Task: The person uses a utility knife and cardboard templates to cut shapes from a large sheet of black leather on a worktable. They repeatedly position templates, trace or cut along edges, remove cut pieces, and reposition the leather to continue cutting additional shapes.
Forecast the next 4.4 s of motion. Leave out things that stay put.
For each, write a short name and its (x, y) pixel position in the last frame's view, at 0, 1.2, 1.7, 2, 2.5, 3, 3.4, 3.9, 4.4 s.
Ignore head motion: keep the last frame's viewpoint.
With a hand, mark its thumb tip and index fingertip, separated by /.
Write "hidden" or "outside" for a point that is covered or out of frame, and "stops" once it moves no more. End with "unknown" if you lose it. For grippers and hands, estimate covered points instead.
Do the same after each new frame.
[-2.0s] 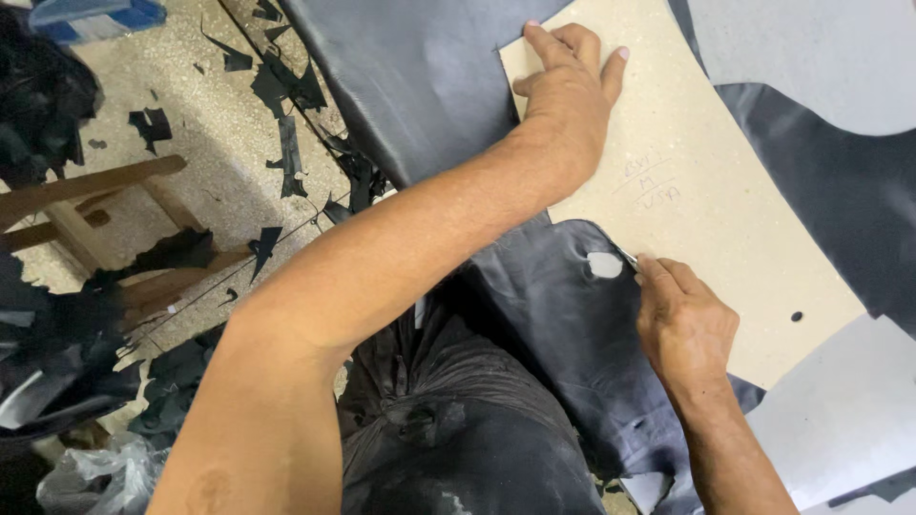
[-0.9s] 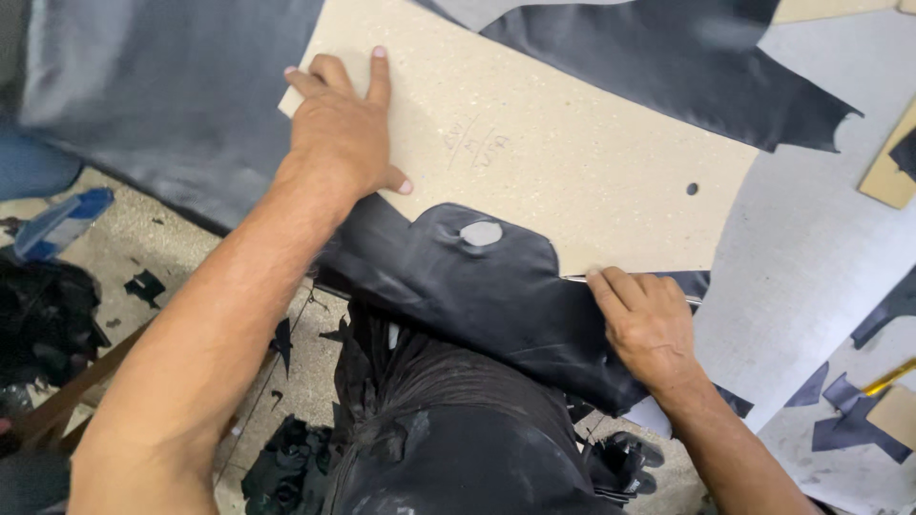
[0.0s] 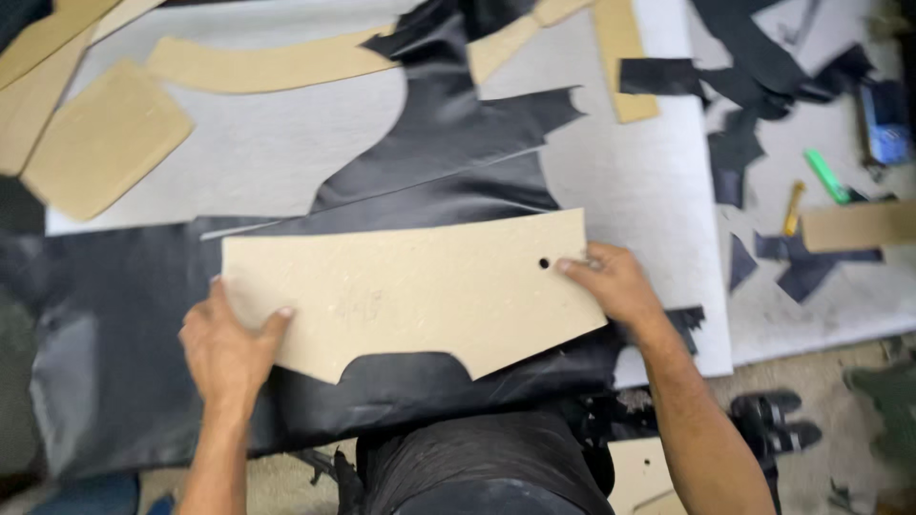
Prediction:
silver utility knife: (590, 263) (684, 411) (407, 317) (425, 355) (564, 179) (581, 165) (458, 218) (462, 94) hidden
large black leather sheet: (315, 408) (315, 408) (364, 378) (353, 379) (252, 362) stops
notched black leather panel: hidden (431, 261) (416, 251) (428, 248) (455, 246) (481, 230) (389, 260) (405, 163) hidden
left hand: (290, 316)/(215, 281) (255, 308)/(247, 291) (285, 286)/(238, 265) (401, 277)/(376, 231) (372, 318)/(332, 270) (314, 323)/(277, 289) (330, 325)/(291, 291) (345, 346)/(308, 311) (335, 348)/(303, 328)
right hand: (562, 268)/(560, 262) (659, 387)/(659, 383) (401, 326)/(400, 309) (419, 370)/(421, 361) (543, 199)/(575, 187) (579, 184)/(598, 177) (425, 240)/(454, 218) (445, 111)/(445, 86) unknown

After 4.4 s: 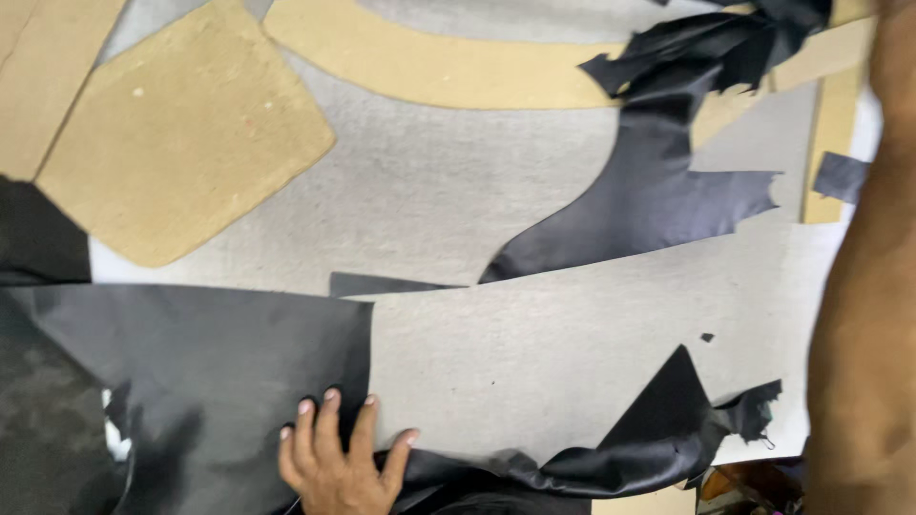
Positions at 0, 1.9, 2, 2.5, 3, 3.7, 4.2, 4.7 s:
silver utility knife: hidden hidden hidden (699, 294) (676, 332) (602, 267) (457, 284) (713, 278)
straight cardboard strip template: (833, 129) hidden (639, 259) (584, 330) (585, 320) (598, 324) stops
branched black leather offcut: (651, 179) (589, 278) (598, 226) (585, 226) stops
left hand: (413, 426)/(369, 397) (380, 343)/(367, 326) (386, 347)/(370, 324) (435, 355)/(431, 317) (442, 352)/(441, 313) (568, 400)/(541, 337) (546, 383)/(511, 327) (551, 374)/(527, 317)

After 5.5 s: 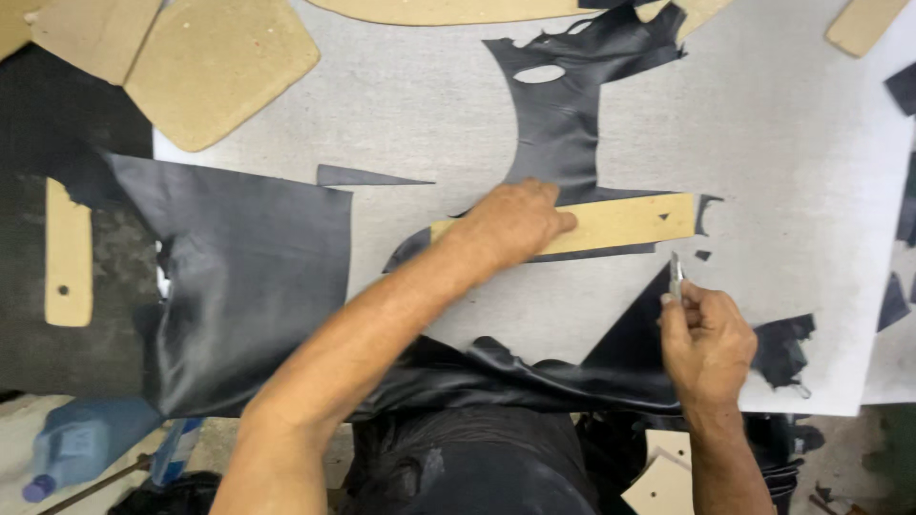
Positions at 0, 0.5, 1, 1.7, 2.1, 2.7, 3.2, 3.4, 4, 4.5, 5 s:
silver utility knife: (676, 279) (578, 275) (484, 271) (704, 242) (628, 232) (682, 203) (810, 237) (864, 252) (467, 173) (649, 270) (663, 192)
straight cardboard strip template: (580, 227) (580, 227) (580, 227) (576, 220) (357, 125) stops
branched black leather offcut: (558, 136) (558, 136) (558, 136) (558, 136) (558, 136) (558, 136) (552, 121) (561, 144) (425, 292) (501, 339) (591, 226)
black leather strip: hidden hidden hidden (615, 238) (536, 227) (557, 231) (821, 191) (878, 190) stops
left hand: (559, 234)/(571, 227) (560, 229)/(548, 223) (546, 229)/(565, 224) (497, 249)/(530, 204) (407, 201)/(396, 184) (482, 202)/(461, 207) (496, 198)/(481, 199) (508, 223)/(493, 234) (402, 306)/(381, 299) (415, 299)/(411, 289) (553, 265)/(546, 208)
right hand: (659, 296)/(669, 286) (449, 254)/(461, 247) (488, 285)/(478, 270) (719, 251)/(723, 239) (620, 236)/(642, 235) (652, 209)/(675, 208) (854, 226)/(868, 227) (823, 252)/(835, 254) (479, 202)/(487, 161) (599, 268)/(608, 264) (642, 202)/(651, 197)

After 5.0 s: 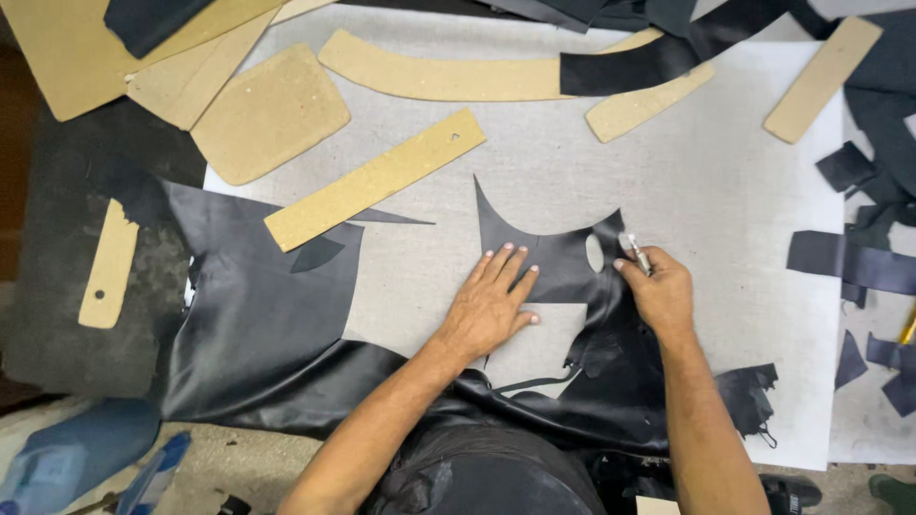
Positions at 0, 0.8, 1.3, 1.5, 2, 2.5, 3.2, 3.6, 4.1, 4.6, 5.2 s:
silver utility knife: (637, 253) (492, 238) (624, 243) (618, 258) (526, 305) (592, 254) (655, 330) hidden hidden hidden hidden
large black leather sheet: (372, 379) (372, 379) (372, 379) (372, 379) (372, 379) (372, 379) (372, 379) (372, 379) (372, 379) (372, 379) (358, 400)
branched black leather offcut: (561, 269) (504, 254) (504, 254) (504, 254) (504, 254) (504, 254) (504, 254) (663, 276) (650, 285) outside hidden
small black leather rectangle: hidden hidden hidden hidden hidden (509, 267) (584, 320) (877, 336) hidden hidden hidden
left hand: (537, 310)/(532, 260) (489, 265)/(483, 223) (493, 266)/(486, 226) (495, 270)/(490, 232) (497, 316)/(494, 276) (580, 254)/(570, 239) (583, 300)/(573, 285) (603, 264)/(590, 234) (596, 339)/(580, 320) outside (303, 351)/(291, 351)
right hand: (618, 261)/(627, 258) (530, 248)/(514, 238) (653, 261)/(630, 242) (643, 275)/(633, 267) (573, 328)/(548, 304) (594, 276)/(599, 269) (597, 346)/(616, 326) (859, 351)/(876, 364) (732, 309)/(753, 296) (642, 305)/(636, 298) (497, 304)/(505, 298)

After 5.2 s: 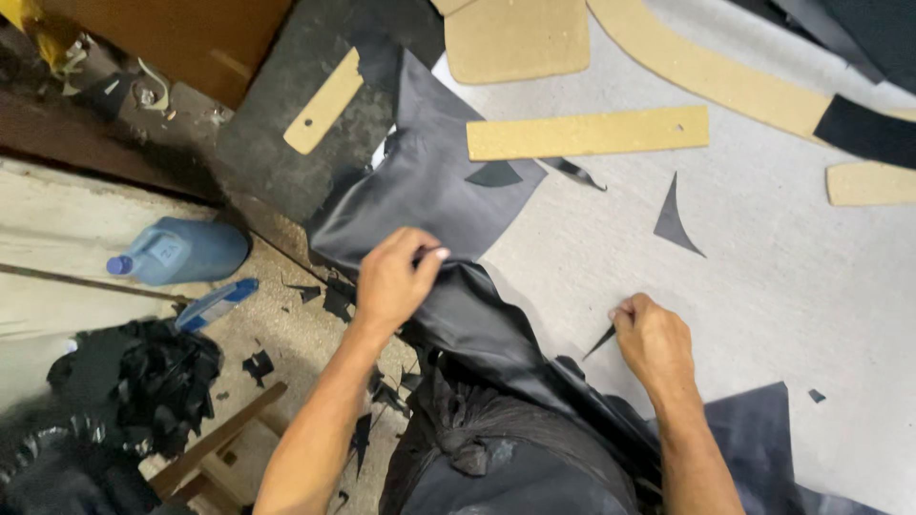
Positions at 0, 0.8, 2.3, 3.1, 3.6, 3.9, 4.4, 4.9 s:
large black leather sheet: (479, 322) (463, 322) (502, 346) (497, 348) (631, 299) (615, 287) (605, 289) (634, 304)
straight cardboard strip template: (587, 133) (610, 21) (509, 45) stops
curved triangular leather scrap: (673, 222) (634, 319) hidden hidden hidden hidden hidden hidden
left hand: (440, 257)/(429, 252) (541, 79)/(540, 39) (429, 153)/(406, 136) (310, 126)/(317, 115) (545, 49)/outside (415, 200)/(382, 169) (412, 197)/(396, 200) (560, 250)/(545, 193)
right hand: (619, 312)/(628, 310) (619, 349)/(624, 343) outside (811, 462)/(823, 477) (915, 359)/outside (801, 512)/outside (766, 501)/outside (771, 500)/(766, 513)

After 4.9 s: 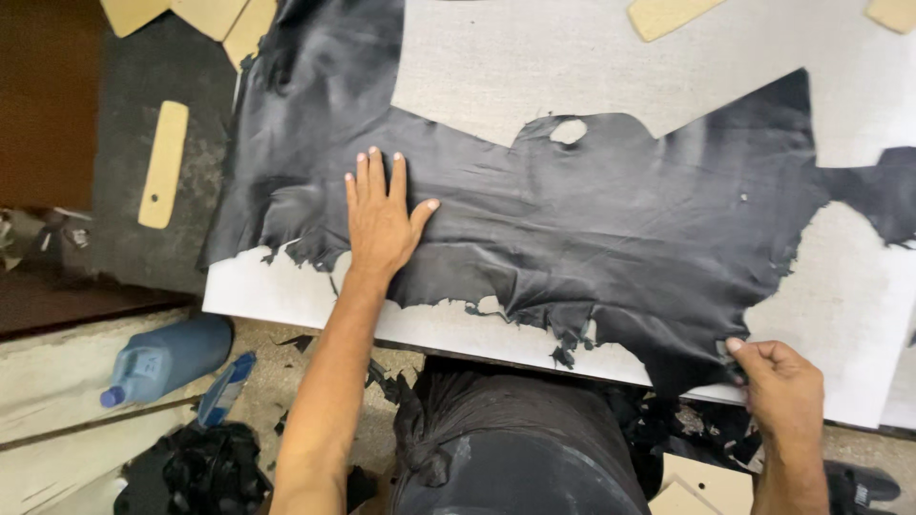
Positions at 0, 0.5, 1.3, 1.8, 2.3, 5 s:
large black leather sheet: (522, 222) (501, 209) (501, 209) (501, 209) (496, 211) (504, 203)
left hand: (436, 204)/(395, 159) (748, 371)/(777, 306) (610, 260)/(645, 203) (379, 204)/(334, 155) (355, 213)/(328, 177) (565, 320)/(585, 257)
right hand: (735, 342)/(737, 355) (766, 365)/(758, 371) (754, 337)/(755, 351) (763, 300)/(775, 312) (757, 327)/(782, 334) unknown

